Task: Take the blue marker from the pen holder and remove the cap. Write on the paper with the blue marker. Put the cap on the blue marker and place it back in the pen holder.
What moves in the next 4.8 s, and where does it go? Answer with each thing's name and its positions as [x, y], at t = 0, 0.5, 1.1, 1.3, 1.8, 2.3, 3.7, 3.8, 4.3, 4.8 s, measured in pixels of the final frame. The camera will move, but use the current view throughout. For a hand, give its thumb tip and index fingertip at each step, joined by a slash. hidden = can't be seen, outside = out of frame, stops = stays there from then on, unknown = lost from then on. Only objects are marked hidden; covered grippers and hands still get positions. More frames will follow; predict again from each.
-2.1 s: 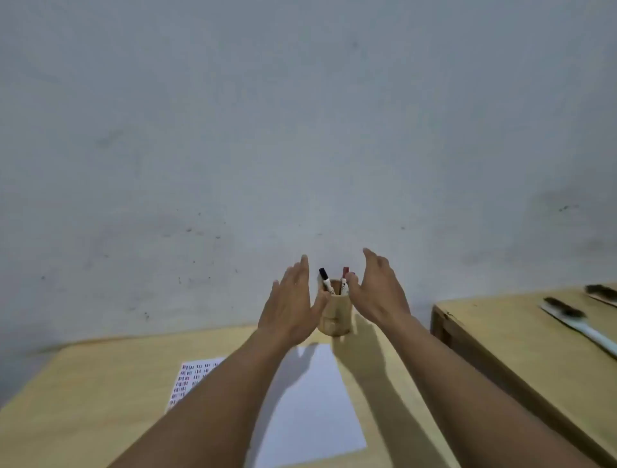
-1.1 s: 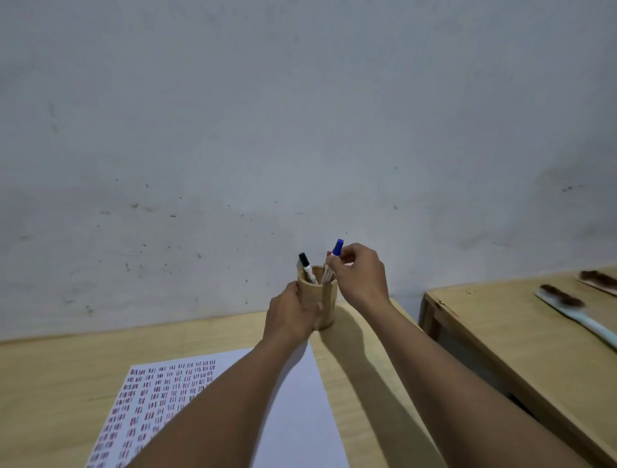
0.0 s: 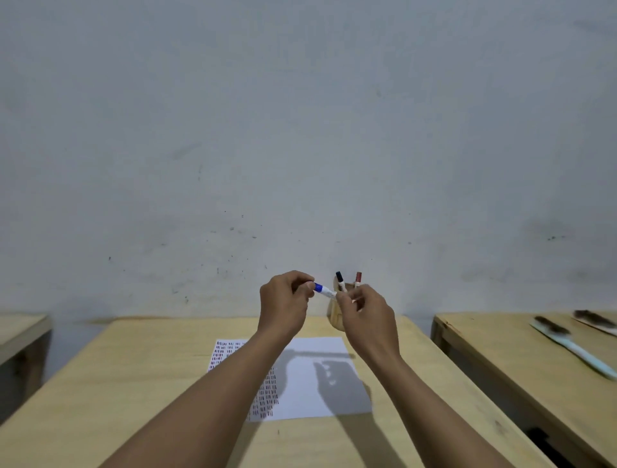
blue marker with white barrel: [339, 297] [331, 314] [310, 329] [310, 327] [304, 336] [304, 365] [300, 348] [296, 350] [302, 339] [308, 335]
blue marker cap: [317, 288] [297, 307] [207, 337] [207, 340] [206, 345] [206, 345] hidden hidden [244, 336] [267, 335]
left hand: [309, 283]/[315, 283] [289, 306]/[296, 307] [199, 348]/[203, 342] [199, 342]/[208, 336] [193, 370]/[198, 354] [195, 372]/[198, 352] [206, 343]/[210, 334] [201, 345]/[207, 337] [242, 330]/[245, 332] [265, 330]/[268, 333]
right hand: [342, 291]/[341, 301] [307, 304]/[304, 309] [287, 329]/[282, 335] [288, 328]/[284, 335] [285, 349]/[288, 356] [283, 381]/[293, 394] [281, 351]/[277, 357] [277, 351]/[276, 358] [287, 332]/[283, 339] [291, 329]/[288, 337]

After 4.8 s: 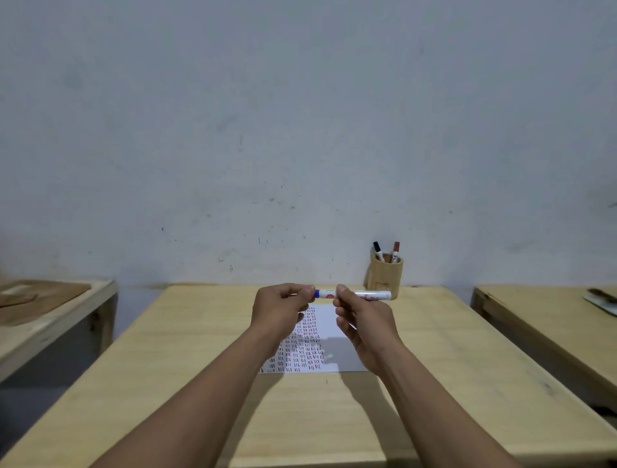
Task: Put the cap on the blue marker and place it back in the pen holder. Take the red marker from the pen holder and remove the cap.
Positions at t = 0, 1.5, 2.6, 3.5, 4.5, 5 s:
blue marker with white barrel: [354, 294] [403, 236] [393, 261] stops
blue marker cap: [314, 293] [412, 215] [396, 252] stops
red marker with white barrel: [394, 258] [394, 258] [393, 257] [390, 265] [364, 285] [345, 291]
red marker cap: [396, 246] [396, 246] [394, 245] [380, 251] [329, 280] [308, 289]
left hand: [312, 289]/[315, 292] [390, 277]/[366, 256] [393, 282]/[381, 270] [360, 276]/[356, 254] [324, 278]/[328, 283] [304, 282]/[309, 294]
right hand: [337, 288]/[334, 296] [405, 226]/[404, 225] [391, 252]/[394, 253] [391, 261]/[388, 260] [340, 279]/[338, 286] [324, 287]/[318, 293]

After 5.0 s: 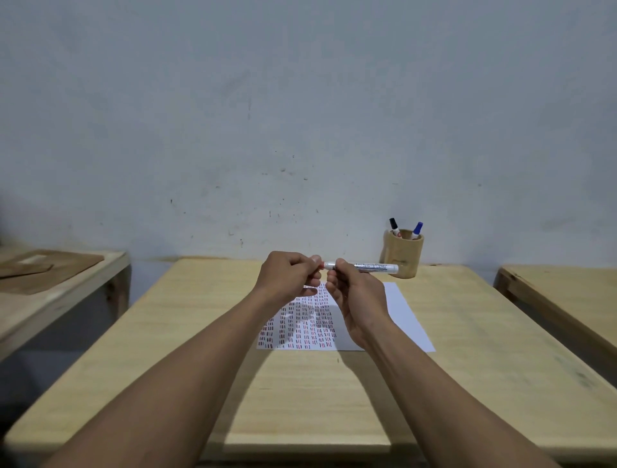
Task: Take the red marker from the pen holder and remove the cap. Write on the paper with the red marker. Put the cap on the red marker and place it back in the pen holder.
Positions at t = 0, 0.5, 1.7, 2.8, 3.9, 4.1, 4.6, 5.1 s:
red marker with white barrel: [360, 267] [360, 275] [366, 305] [366, 284] [382, 264] [384, 262] [377, 259] [409, 241]
red marker cap: [320, 264] hidden [260, 293] hidden [338, 262] [343, 256] [359, 246] [400, 210]
left hand: [315, 257]/[320, 270] [254, 294]/[259, 295] [250, 318]/[255, 301] [260, 286]/[259, 271] [330, 260]/[335, 261] [337, 254]/[342, 255] [356, 238]/[366, 241] [372, 217]/[381, 222]
right hand: [337, 263]/[330, 268] [339, 277]/[335, 280] [345, 321]/[351, 331] [343, 286]/[339, 290] [358, 259]/[355, 266] [362, 255]/[358, 260] [377, 256]/[375, 253] [405, 235]/[409, 247]

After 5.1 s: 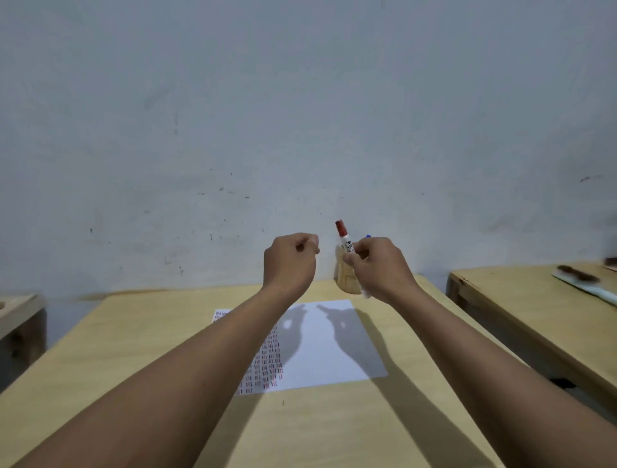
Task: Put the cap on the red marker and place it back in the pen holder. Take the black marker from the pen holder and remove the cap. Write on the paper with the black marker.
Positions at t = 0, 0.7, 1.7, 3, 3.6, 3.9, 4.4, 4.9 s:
red marker with white barrel: [353, 259] [367, 225] hidden hidden [356, 248] stops
red marker cap: [341, 228] [374, 197] hidden [356, 234] stops
black marker with white barrel: [347, 248] [347, 248] [350, 246] [323, 252] [321, 274] [305, 288] [299, 297] [306, 325]
black marker cap: [342, 238] [342, 238] [346, 234] [294, 242] [273, 264] [235, 294] [198, 325] [197, 331]
left hand: [312, 237]/[323, 242] [364, 262]/[340, 250] [345, 274]/[347, 258] [288, 240]/[292, 237] [265, 258]/[271, 265] [233, 289]/[230, 286] [198, 326]/[199, 313] [180, 356]/[187, 338]
right hand: [349, 253]/[354, 265] [368, 210]/[370, 210] [353, 244]/[357, 248] [325, 247]/[322, 252] [293, 264]/[290, 271] [279, 285]/[276, 292] [276, 300]/[269, 304] [286, 340]/[291, 346]

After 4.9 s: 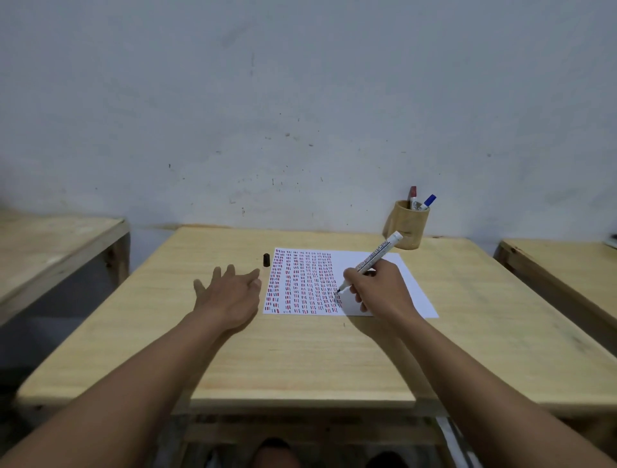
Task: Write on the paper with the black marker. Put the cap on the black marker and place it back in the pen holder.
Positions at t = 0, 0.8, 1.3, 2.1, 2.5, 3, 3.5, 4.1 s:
black marker with white barrel: [369, 262] [375, 275] [374, 276] [371, 258] [368, 255] [377, 237] [388, 233] [387, 228]
black marker cap: [266, 260] [266, 260] [266, 260] [266, 261] [280, 252] [325, 237] [342, 228] [361, 218]
left hand: [254, 278]/[255, 266] [254, 284]/[256, 267] [255, 284]/[256, 268] [264, 261]/[271, 255] [272, 244]/[279, 244] [316, 231]/[320, 233] [333, 222]/[338, 224] [355, 205]/[360, 210]
right hand: [349, 274]/[352, 281] [356, 287]/[361, 301] [354, 290]/[362, 304] [349, 256]/[344, 265] [348, 252]/[343, 258] [356, 230]/[349, 238] [364, 225]/[360, 231] [384, 230]/[376, 226]

